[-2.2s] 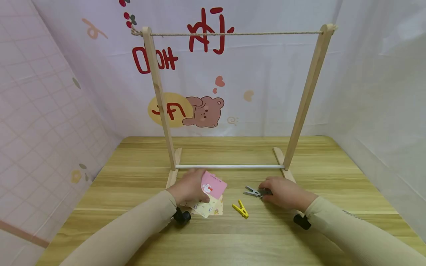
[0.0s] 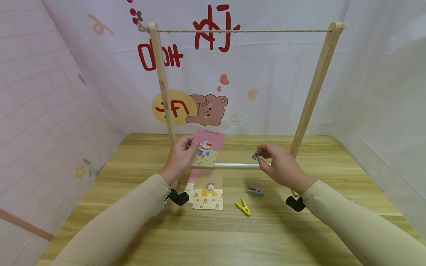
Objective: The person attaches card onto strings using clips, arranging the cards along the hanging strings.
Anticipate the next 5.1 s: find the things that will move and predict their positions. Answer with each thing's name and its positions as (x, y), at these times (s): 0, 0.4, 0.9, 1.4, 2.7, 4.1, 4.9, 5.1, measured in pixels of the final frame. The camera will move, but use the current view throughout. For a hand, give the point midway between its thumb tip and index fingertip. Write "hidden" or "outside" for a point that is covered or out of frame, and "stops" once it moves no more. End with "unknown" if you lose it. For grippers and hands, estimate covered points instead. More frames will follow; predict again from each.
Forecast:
pink and yellow rabbit card: (206, 149) (204, 141) (201, 134) (201, 125) (198, 101) (195, 72) (193, 63) (192, 63)
gray clothespin: (258, 155) (248, 145) (239, 135) (233, 125) (223, 83) (202, 29) (198, 25) (199, 26)
left hand: (199, 142) (196, 137) (193, 130) (191, 121) (188, 96) (183, 66) (182, 56) (182, 55)
right hand: (258, 157) (250, 146) (243, 137) (238, 127) (228, 84) (203, 26) (199, 17) (200, 17)

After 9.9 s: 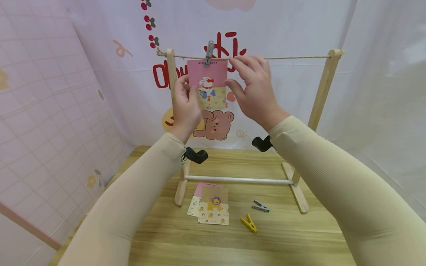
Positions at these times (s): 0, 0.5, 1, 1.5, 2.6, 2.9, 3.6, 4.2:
left hand: (195, 78) (196, 85) (194, 91) (194, 104) (215, 143) (217, 155) (216, 177) (215, 193)
right hand: (227, 68) (233, 77) (236, 86) (242, 98) (255, 138) (258, 149) (257, 174) (259, 197)

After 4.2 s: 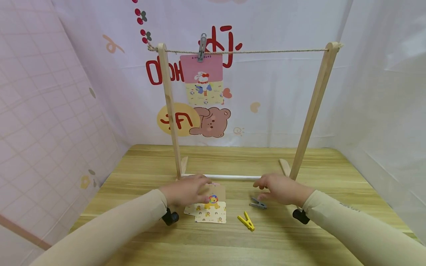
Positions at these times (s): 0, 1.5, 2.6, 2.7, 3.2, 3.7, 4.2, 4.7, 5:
left hand: (212, 192) (207, 202) (208, 201) (208, 201) (207, 198) (207, 196) (205, 199) (207, 196) (208, 194)
right hand: (256, 195) (258, 206) (253, 205) stops

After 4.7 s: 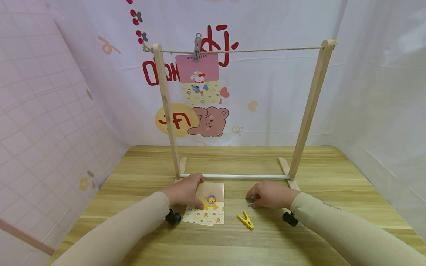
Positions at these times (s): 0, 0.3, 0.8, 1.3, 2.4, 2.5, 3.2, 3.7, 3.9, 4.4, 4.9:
tan and yellow lion card: (210, 202) (210, 203) (211, 201) (212, 199) (215, 185) (215, 183) (216, 175) (216, 170) (217, 168) (220, 161) (223, 153)
gray clothespin: (251, 201) (252, 201) (252, 201) (252, 199) (254, 187) (254, 186) (254, 183) (254, 174) (253, 172) (254, 165) (254, 155)
left hand: (205, 196) (207, 194) (209, 194) (210, 191) (211, 178) (211, 177) (212, 169) (212, 163) (212, 161) (215, 154) (217, 147)
right hand: (250, 205) (251, 205) (251, 204) (251, 203) (252, 190) (253, 189) (255, 185) (255, 177) (255, 175) (258, 168) (258, 159)

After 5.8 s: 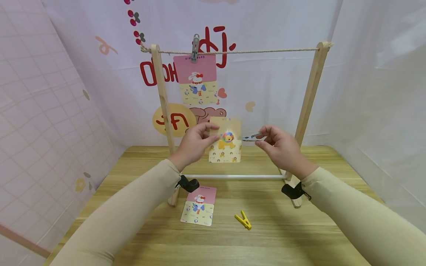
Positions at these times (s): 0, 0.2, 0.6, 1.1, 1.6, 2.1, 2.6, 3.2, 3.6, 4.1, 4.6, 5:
tan and yellow lion card: (226, 140) (227, 135) (228, 126) (230, 115) (231, 106) (233, 97) (233, 89) (232, 83) (233, 80) stops
gray clothespin: (252, 138) (252, 133) (254, 124) (256, 110) (256, 97) (257, 80) (256, 63) (251, 48) (248, 45) stops
left hand: (220, 133) (220, 129) (221, 119) (222, 108) (223, 98) (225, 89) (225, 81) (225, 76) (226, 73) stops
right hand: (258, 140) (260, 136) (261, 125) (263, 112) (265, 98) (265, 80) (264, 63) (257, 47) (254, 43) (253, 39) stops

